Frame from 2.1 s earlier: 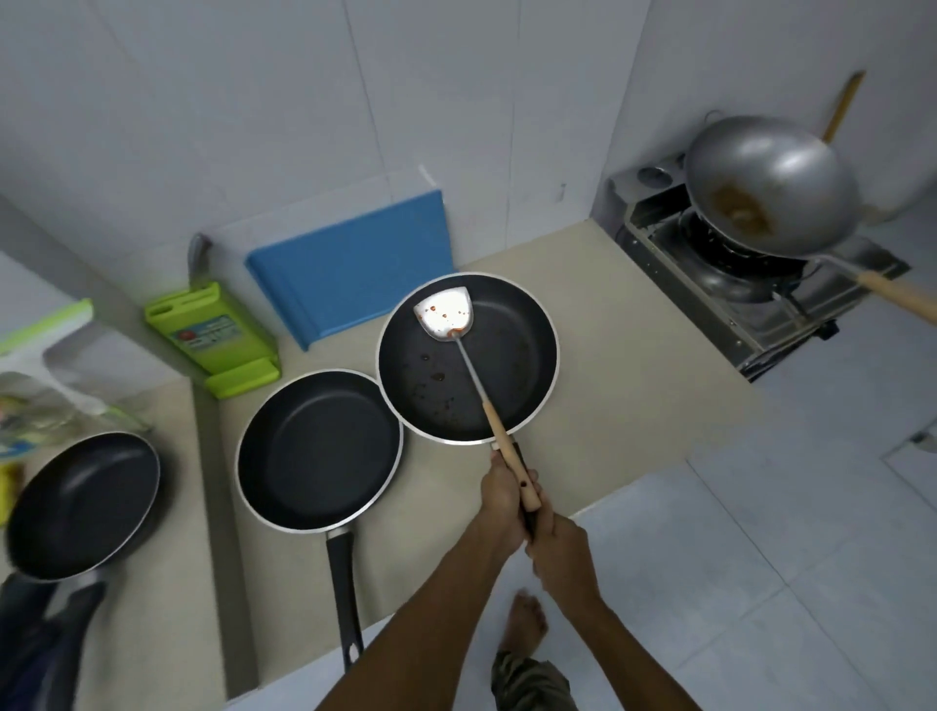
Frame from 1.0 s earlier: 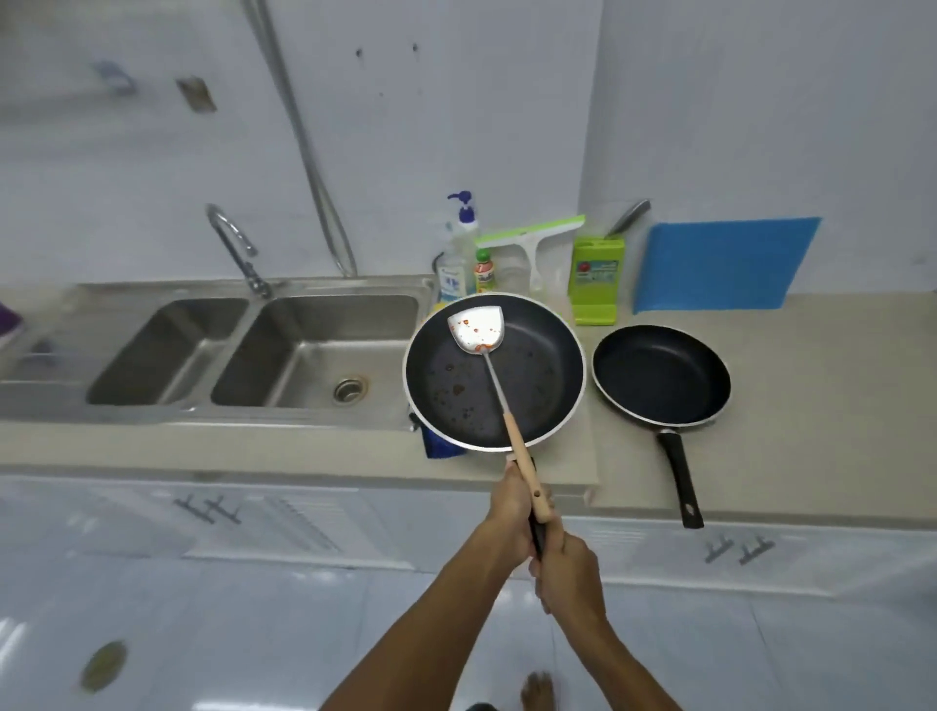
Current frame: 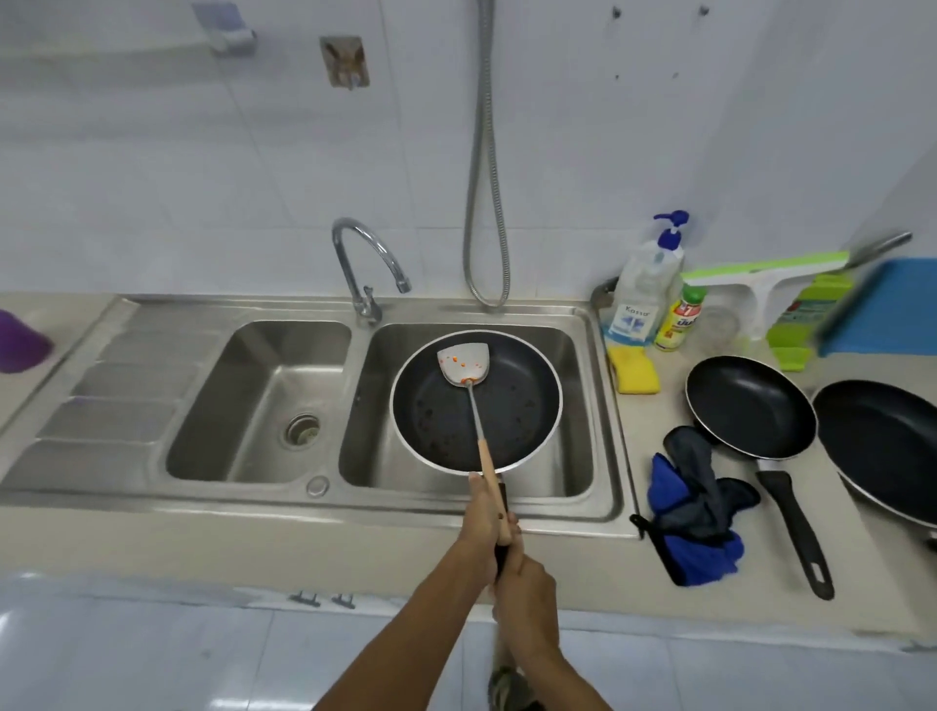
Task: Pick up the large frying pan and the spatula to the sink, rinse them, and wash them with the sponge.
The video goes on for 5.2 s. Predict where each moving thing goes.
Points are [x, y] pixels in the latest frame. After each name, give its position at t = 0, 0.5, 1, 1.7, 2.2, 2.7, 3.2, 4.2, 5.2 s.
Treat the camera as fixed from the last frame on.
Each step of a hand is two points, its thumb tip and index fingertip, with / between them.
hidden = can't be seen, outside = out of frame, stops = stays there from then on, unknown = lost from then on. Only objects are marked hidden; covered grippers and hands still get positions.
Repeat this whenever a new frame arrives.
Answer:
large black frying pan with purple underside: [476, 402] [456, 365] [451, 364] [447, 367] [446, 367] [446, 367] [446, 368] [447, 369] [448, 361]
metal spatula with wooden handle: [480, 432] [460, 397] [456, 392] [452, 392] [464, 385] [536, 412] [531, 426] [527, 430] [527, 432]
left hand: [476, 469]/[510, 506] [459, 424]/[485, 460] [451, 428]/[470, 452] [452, 437]/[481, 457] [451, 437]/[478, 457] [447, 437]/[462, 460] [452, 444]/[460, 462] [445, 444]/[455, 463] [464, 430]/[475, 466]
right hand: [517, 536]/[482, 583] [491, 477]/[480, 473] [467, 473]/[455, 477] [448, 428]/[459, 447] [460, 423]/[466, 440] [534, 471]/[536, 488] [529, 460]/[533, 472] [527, 447]/[541, 461] [458, 453]/[447, 478]

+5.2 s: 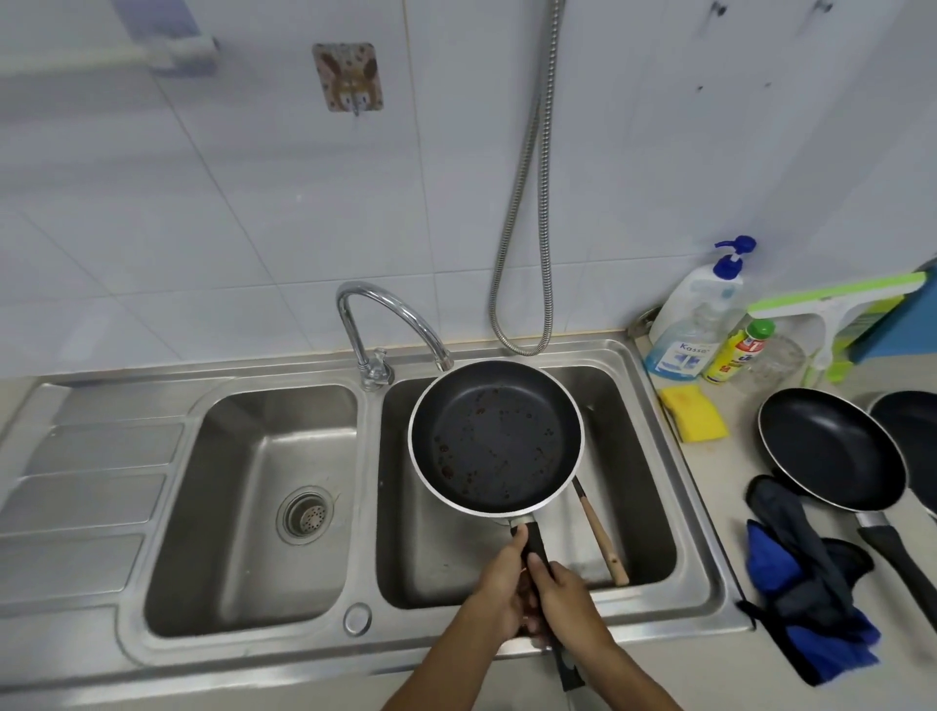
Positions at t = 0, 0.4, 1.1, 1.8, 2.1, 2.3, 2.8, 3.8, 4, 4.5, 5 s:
yellow sponge: [693, 413] [693, 413] [693, 413] [693, 413] [693, 413] [693, 413] [693, 413] [693, 413] [678, 401] [622, 389] [494, 496]
left hand: [534, 527]/[555, 571] [418, 409]/[409, 415] [397, 395]/[384, 363] [415, 414]/[391, 365] [417, 401]/[399, 360] [423, 391]/[407, 354] [474, 506]/[446, 508] [549, 539]/[542, 579] [549, 560]/[541, 590] [545, 564]/[544, 581] [524, 575]/[523, 595]
right hand: [532, 557]/[523, 590] [526, 556]/[524, 594] [530, 556]/[529, 594] [533, 553]/[531, 592] [533, 556]/[532, 589] [534, 555]/[533, 592] [539, 585]/[532, 617] [673, 457]/[670, 468] [681, 411]/[692, 406] [628, 407]/[632, 384] [516, 496]/[501, 499]

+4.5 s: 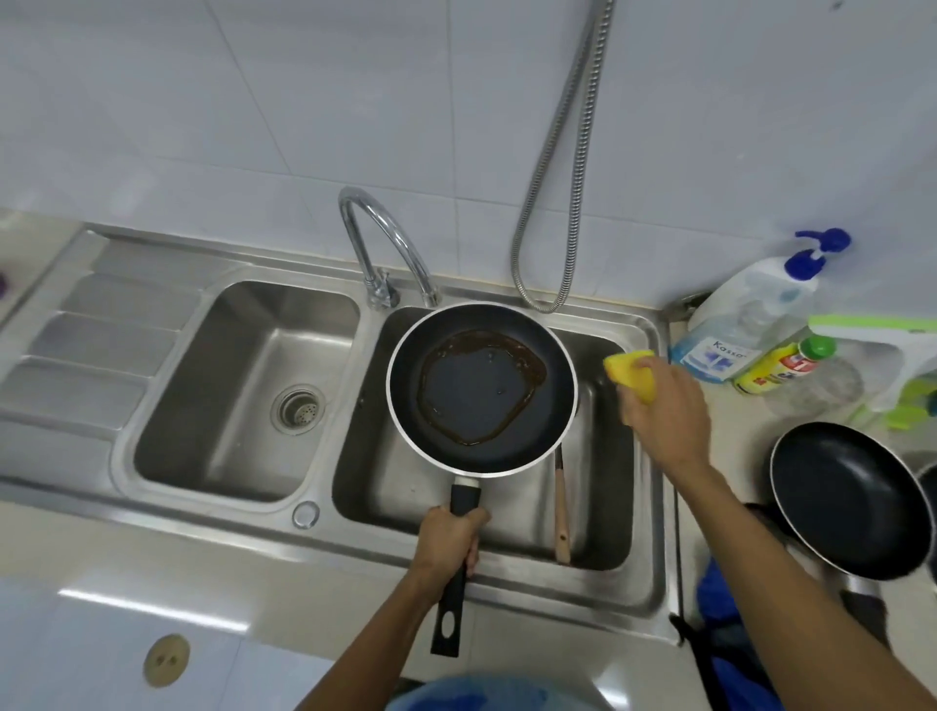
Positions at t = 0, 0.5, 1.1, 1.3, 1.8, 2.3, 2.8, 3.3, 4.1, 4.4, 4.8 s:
large black frying pan with purple underside: [482, 390] [468, 382] [462, 381] [479, 392] [496, 396] [478, 380] [483, 380] [494, 389] [451, 378] [460, 394] [450, 389]
yellow sponge: [631, 372] [461, 442] [443, 443] [426, 359] [428, 398] [468, 443] [526, 402] [432, 365] [405, 413] [498, 455] [507, 444]
left hand: [485, 521]/[476, 536] [458, 525]/[448, 544] [444, 522]/[433, 543] [452, 535]/[435, 552] [454, 530]/[440, 548] [449, 513]/[436, 533] [446, 513]/[434, 529] [441, 516]/[427, 530] [393, 499]/[377, 510] [401, 500]/[391, 511] [393, 480]/[384, 484]
right hand: [625, 392]/[639, 370] [477, 450]/[463, 448] [460, 456]/[442, 450] [438, 368]/[424, 360] [440, 411]/[426, 402] [477, 447]/[464, 438] [535, 411]/[532, 392] [424, 359]/[432, 354] [407, 423]/[401, 415] [484, 438]/[493, 449] [497, 429]/[498, 425]

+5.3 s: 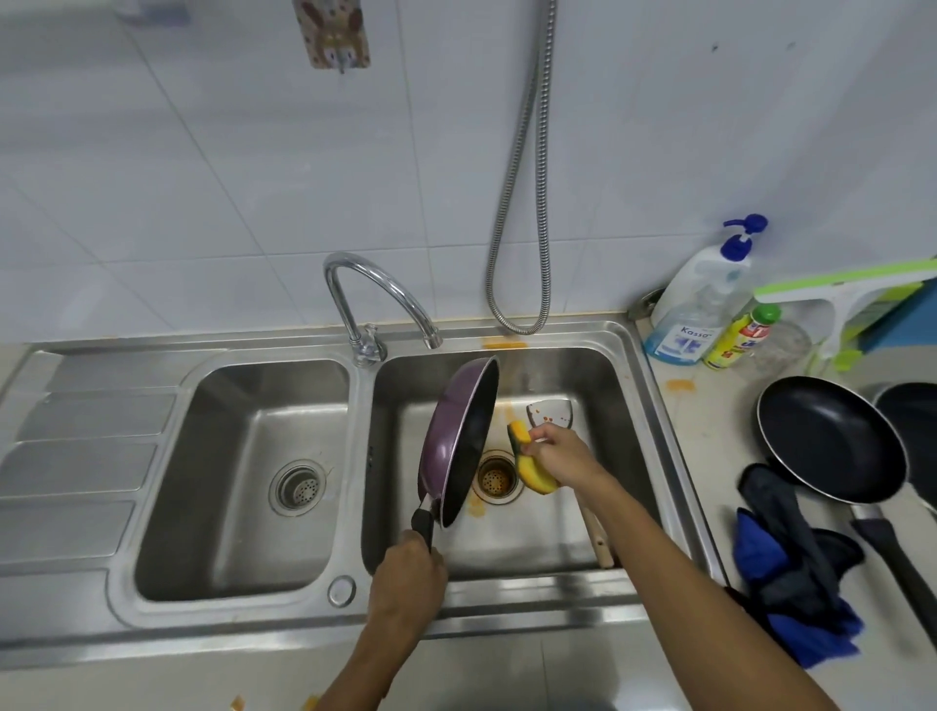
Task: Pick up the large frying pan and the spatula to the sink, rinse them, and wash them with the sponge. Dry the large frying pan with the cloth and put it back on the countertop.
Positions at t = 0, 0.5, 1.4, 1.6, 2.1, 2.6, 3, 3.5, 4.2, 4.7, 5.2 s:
large black frying pan with purple underside: [460, 440] [472, 451] [485, 441] [487, 443] [513, 448] [506, 454] [512, 451] [520, 457] [525, 448] [533, 426] [516, 425]
yellow sponge: [530, 457] [564, 442] [678, 391] [691, 408] stops
blue and dark grey cloth: [794, 564] [794, 564] [794, 564] [794, 564] [785, 562] [685, 532] [452, 423] [478, 481] [504, 540] [428, 460] [543, 392]
left hand: [434, 546]/[426, 550] [467, 567]/[453, 585] [484, 566]/[470, 584] [484, 571]/[478, 586] [506, 572]/[494, 590] [503, 589]/[492, 607] [503, 587]/[489, 606] [500, 606]/[489, 618] [493, 588]/[476, 613] [505, 569]/[491, 583] [500, 565]/[482, 579]
right hand: [523, 444]/[523, 437] [566, 432]/[557, 431] [674, 413]/[688, 398] [703, 450]/[723, 424] [741, 555]/[777, 530] [683, 484]/[691, 476] [438, 384]/[444, 363] [477, 520]/[467, 492] [480, 487]/[485, 497] [415, 498]/[411, 460] [550, 341]/[554, 333]

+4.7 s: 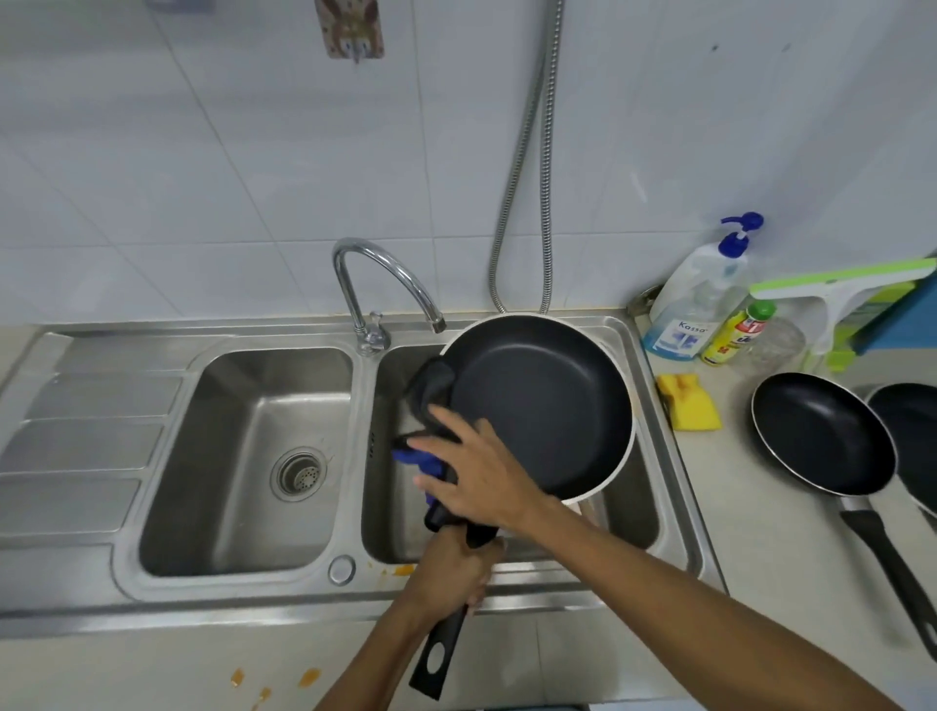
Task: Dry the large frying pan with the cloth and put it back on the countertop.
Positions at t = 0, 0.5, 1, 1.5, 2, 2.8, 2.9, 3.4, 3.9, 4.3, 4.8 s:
large black frying pan with purple underside: [533, 410] [516, 409] [476, 391] [496, 407] [543, 432] [520, 412] [512, 413] [498, 406] [481, 383] [484, 395] [563, 444]
blue and dark grey cloth: [430, 440] [544, 380] [510, 512] [529, 418] [465, 401] [502, 436] [545, 410] [738, 535] [749, 541] stops
left hand: [503, 547]/[489, 559] [498, 542]/[480, 555] [477, 518]/[461, 532] [486, 537]/[463, 553] [517, 568]/[501, 582] [492, 541]/[477, 554] [490, 538]/[475, 550] [496, 528]/[483, 537] [509, 494]/[501, 527] [528, 500]/[514, 542] [617, 561]/[610, 620]
right hand: [417, 477]/[413, 441] [551, 331]/[555, 325] [489, 466]/[497, 468] [534, 380]/[539, 367] [476, 383]/[477, 395] [492, 421]/[476, 425] [545, 394]/[524, 394] [745, 552]/[741, 523] [554, 502]/[557, 505] [528, 538]/[493, 596] [633, 626]/[603, 692]

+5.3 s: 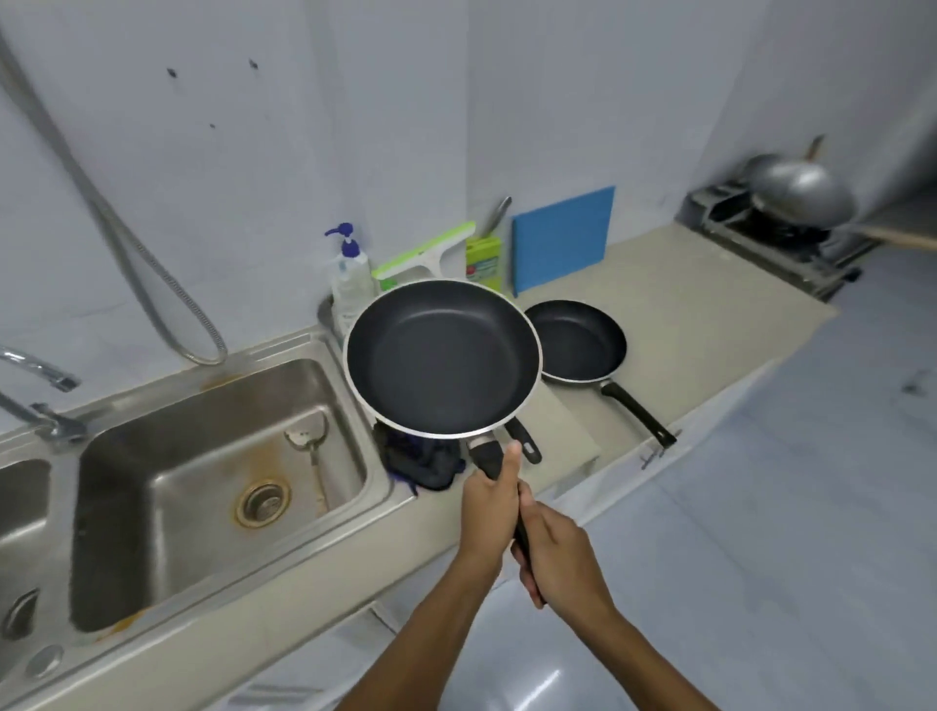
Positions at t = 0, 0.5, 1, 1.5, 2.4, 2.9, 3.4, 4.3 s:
large black frying pan with purple underside: [442, 358] [678, 285] [735, 246] [733, 244] [715, 249] [712, 252] [714, 252] [740, 256]
left hand: [516, 446]/[518, 497] [720, 371]/[714, 408] [768, 317]/[764, 342] [766, 314]/[767, 324] [745, 317]/[743, 327] [740, 323]/[742, 337] [742, 322]/[740, 335] [630, 359]/[577, 365]
right hand: [526, 492]/[513, 548] [728, 403]/[707, 446] [780, 332]/[770, 363] [766, 337]/[774, 347] [747, 345]/[753, 345] [752, 335]/[749, 349] [752, 337]/[755, 348] [639, 366]/[620, 341]

